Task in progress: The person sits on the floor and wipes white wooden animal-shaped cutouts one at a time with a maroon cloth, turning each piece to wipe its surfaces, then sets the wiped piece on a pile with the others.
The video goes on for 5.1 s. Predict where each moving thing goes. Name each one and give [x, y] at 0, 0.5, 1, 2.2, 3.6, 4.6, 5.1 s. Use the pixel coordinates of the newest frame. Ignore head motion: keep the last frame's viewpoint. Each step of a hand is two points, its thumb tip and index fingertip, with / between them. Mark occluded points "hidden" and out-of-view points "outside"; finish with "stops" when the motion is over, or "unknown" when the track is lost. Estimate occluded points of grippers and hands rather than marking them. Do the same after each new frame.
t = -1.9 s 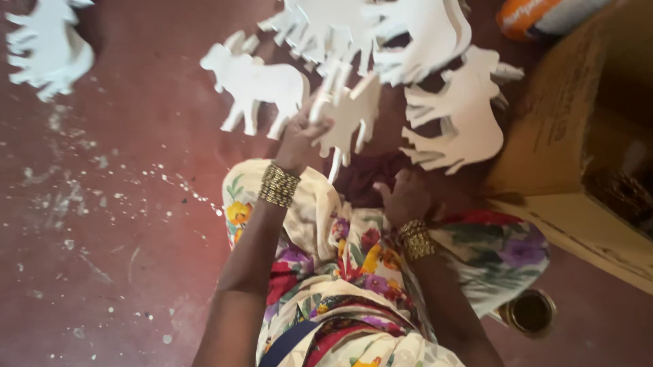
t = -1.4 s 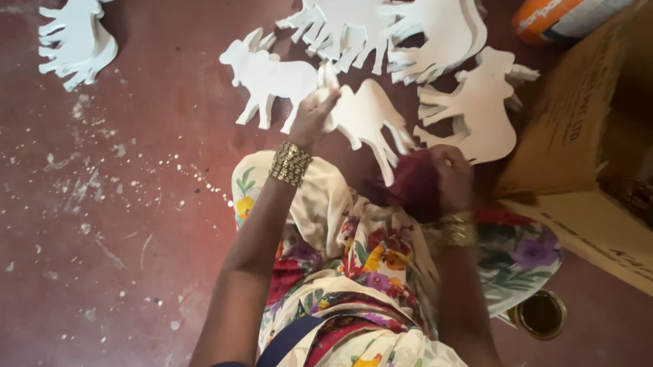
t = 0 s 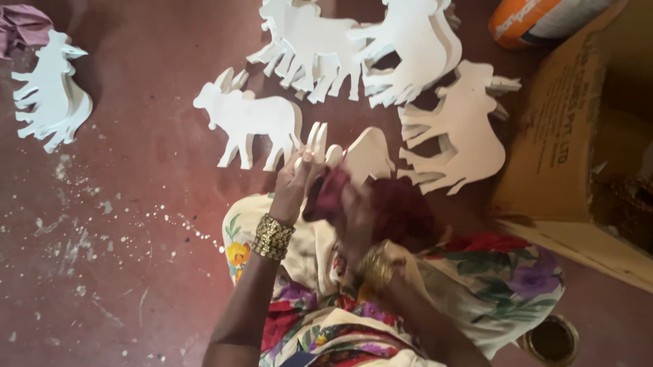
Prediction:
white wooden cow cutout: [359, 163] [351, 178] [355, 181] [357, 186] [379, 245] [377, 233] [377, 168]
maroon cloth: [380, 207] [403, 212] [377, 187] [388, 227] [430, 239] [448, 220] [437, 180]
left hand: [307, 154]/[316, 147] [313, 158]/[324, 160] [353, 182]/[353, 154] [323, 171]/[340, 153] [365, 265]/[377, 218] [377, 251]/[374, 205] [355, 187]/[338, 183]
right hand: [349, 190]/[361, 173] [378, 222]/[389, 197] [370, 194]/[391, 159] [360, 241]/[360, 218] [424, 265]/[429, 239] [443, 243]/[449, 237] [453, 150]/[465, 133]

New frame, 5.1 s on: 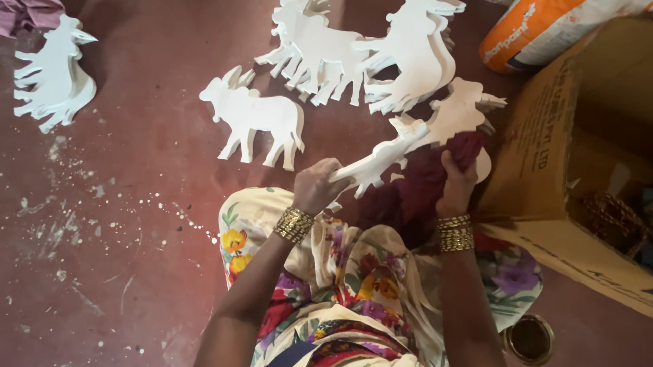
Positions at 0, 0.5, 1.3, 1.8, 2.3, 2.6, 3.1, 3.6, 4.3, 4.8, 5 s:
white wooden cow cutout: [375, 163] [366, 154] [363, 151] [319, 120] [333, 151] [333, 118] [263, 103] [255, 111] stops
maroon cloth: [428, 181] [382, 195] [388, 210] [376, 207] stops
white wooden cow cutout: [456, 120] [456, 120] [456, 120] [456, 120] [456, 120] [456, 120] [456, 120] [456, 120] [456, 120] [456, 120] [454, 140]
left hand: [354, 180]/[338, 175] [345, 169]/[337, 162] [344, 155]/[338, 149] [286, 134]/[294, 133] [311, 151]/[318, 157] [272, 146]/[286, 136] [236, 162]/[235, 159] [248, 157]/[241, 155] [272, 148]/[259, 142] [317, 171]/[298, 155] [323, 174]/[304, 156]
right hand: [444, 152]/[456, 138] [352, 187]/[358, 173] [349, 225]/[350, 220] [355, 232]/[346, 217] [373, 205]/[373, 189] [373, 158]/[375, 150] [305, 130]/[306, 128] [290, 144]/[291, 144] [413, 160]/[419, 149] [447, 162]/[503, 144] [445, 167]/[496, 154]

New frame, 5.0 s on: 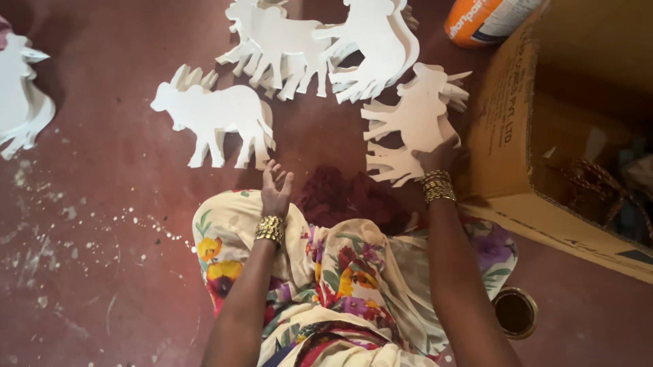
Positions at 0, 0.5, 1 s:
white wooden cow cutout: [420, 122] [387, 112] [354, 159]
left hand: [292, 171]/[272, 154] [284, 159]/[264, 135] [312, 194]/[311, 154]
right hand: [414, 150]/[462, 131] [424, 140]/[430, 131] [382, 150]/[383, 135]

